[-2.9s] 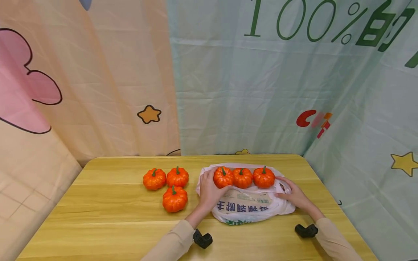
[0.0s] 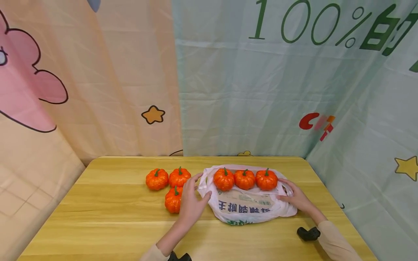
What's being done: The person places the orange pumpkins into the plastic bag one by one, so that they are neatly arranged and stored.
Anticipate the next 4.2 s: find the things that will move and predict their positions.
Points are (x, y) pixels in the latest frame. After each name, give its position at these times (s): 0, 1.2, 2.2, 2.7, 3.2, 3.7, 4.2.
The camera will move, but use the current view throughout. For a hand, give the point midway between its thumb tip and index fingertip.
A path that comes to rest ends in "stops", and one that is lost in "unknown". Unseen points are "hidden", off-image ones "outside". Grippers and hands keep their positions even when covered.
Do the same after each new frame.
left hand: (205, 184) (158, 178) (153, 177) stops

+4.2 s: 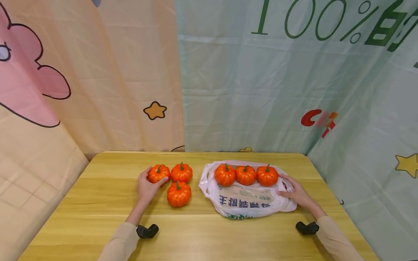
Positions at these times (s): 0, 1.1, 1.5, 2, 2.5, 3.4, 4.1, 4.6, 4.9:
small orange pumpkin: (159, 174) (157, 166) (171, 165) (192, 168) (209, 171) (241, 178) (258, 188) (267, 192) (268, 193)
left hand: (156, 173) (154, 164) (170, 164) (191, 167) (209, 168) (240, 176) (260, 187) (268, 190) (269, 192)

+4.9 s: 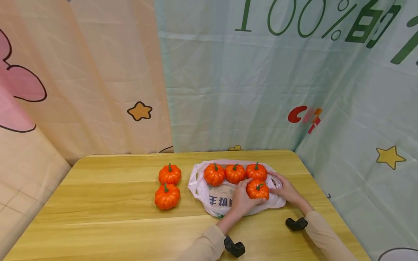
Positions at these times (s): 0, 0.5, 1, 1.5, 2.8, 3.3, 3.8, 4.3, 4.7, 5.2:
left hand: (258, 190) (260, 191) (262, 193) (262, 192) (252, 180) (238, 178) (216, 180) (196, 181) (176, 180) (166, 188)

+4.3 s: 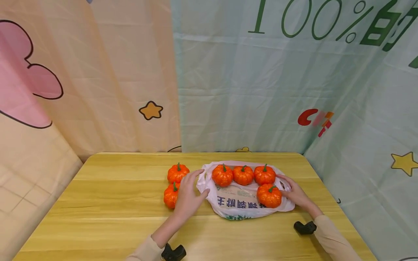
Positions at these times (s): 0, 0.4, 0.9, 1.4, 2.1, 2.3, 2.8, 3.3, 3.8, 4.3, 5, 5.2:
small orange pumpkin: (173, 196) (173, 196) (177, 195) (177, 194) (190, 188) (202, 186) (230, 184) (242, 189) (246, 193) (246, 194) stops
left hand: (206, 181) (186, 180) (175, 187) (177, 192) (190, 186) (204, 183) (233, 182) (244, 188) (247, 192) (247, 192) (246, 196) (244, 196)

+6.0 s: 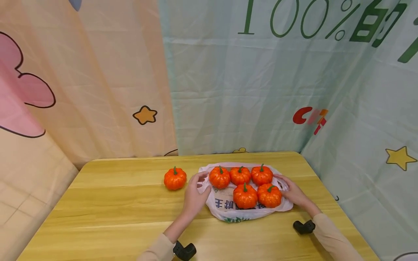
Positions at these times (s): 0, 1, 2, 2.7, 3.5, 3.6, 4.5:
small orange pumpkin: (175, 179) (175, 179) (175, 178) (182, 175) (207, 184) (211, 186) (222, 197)
left hand: (209, 181) (171, 174) (173, 177) (180, 175) (206, 183) (210, 185) (222, 196)

